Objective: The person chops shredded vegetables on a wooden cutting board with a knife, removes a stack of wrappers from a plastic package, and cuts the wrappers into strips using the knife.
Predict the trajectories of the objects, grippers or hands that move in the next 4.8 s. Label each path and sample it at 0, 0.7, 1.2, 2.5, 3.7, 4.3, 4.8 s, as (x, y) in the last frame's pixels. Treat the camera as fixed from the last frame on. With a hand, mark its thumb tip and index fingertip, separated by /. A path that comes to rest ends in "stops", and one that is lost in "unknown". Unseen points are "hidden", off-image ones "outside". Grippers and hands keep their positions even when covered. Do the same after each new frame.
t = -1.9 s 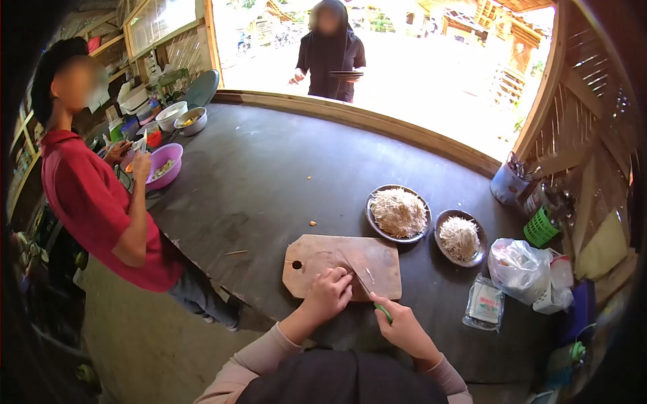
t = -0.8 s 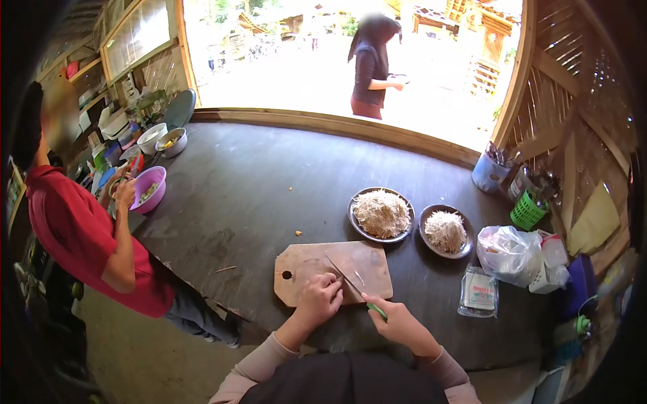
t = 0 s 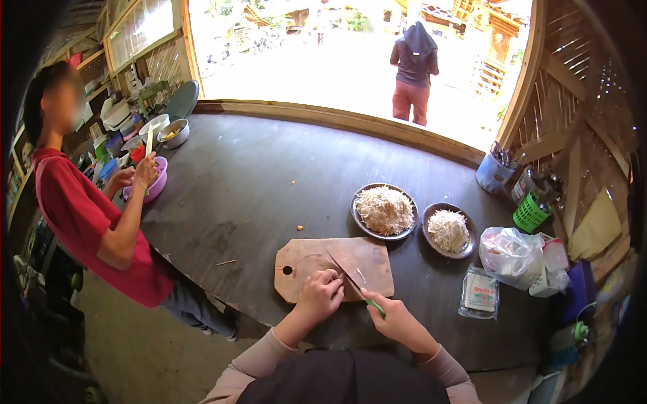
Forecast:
left hand: (341, 287)/(342, 279) (343, 290)/(342, 282) (344, 292)/(342, 281) (346, 296)/(342, 287) stops

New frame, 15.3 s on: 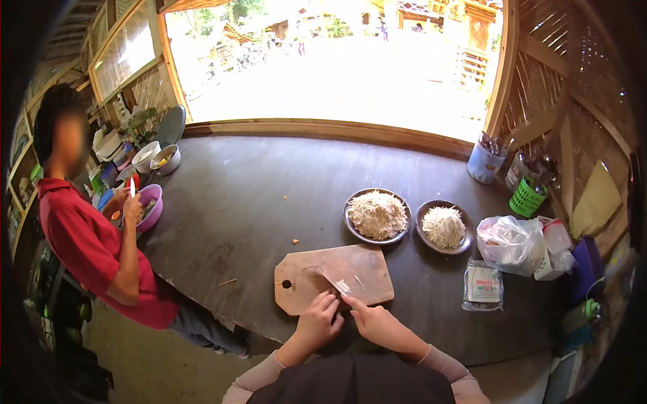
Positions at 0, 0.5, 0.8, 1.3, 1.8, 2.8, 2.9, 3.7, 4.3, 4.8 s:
left hand: (340, 313)/(338, 298) (340, 313)/(337, 297) (339, 313)/(337, 296) (340, 313)/(338, 297) (340, 313)/(337, 297) (343, 315)/(337, 299) (343, 314)/(337, 298) (342, 314)/(337, 300) (337, 297)/(337, 288) (339, 297)/(336, 287)

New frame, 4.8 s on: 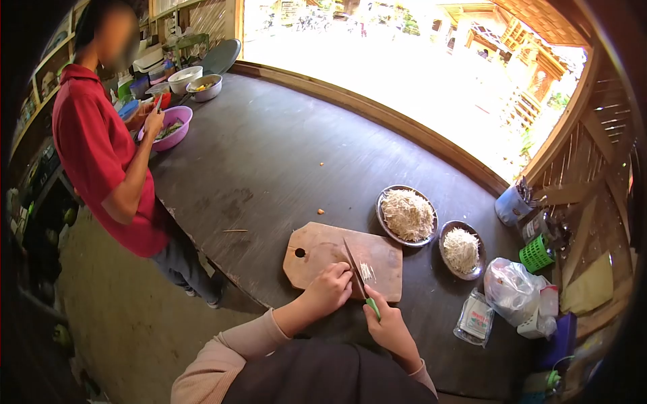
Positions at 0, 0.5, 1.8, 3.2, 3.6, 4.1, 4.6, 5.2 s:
left hand: (351, 284)/(351, 272) (349, 284)/(348, 280) (349, 295)/(347, 287) (349, 301)/(349, 283) stops

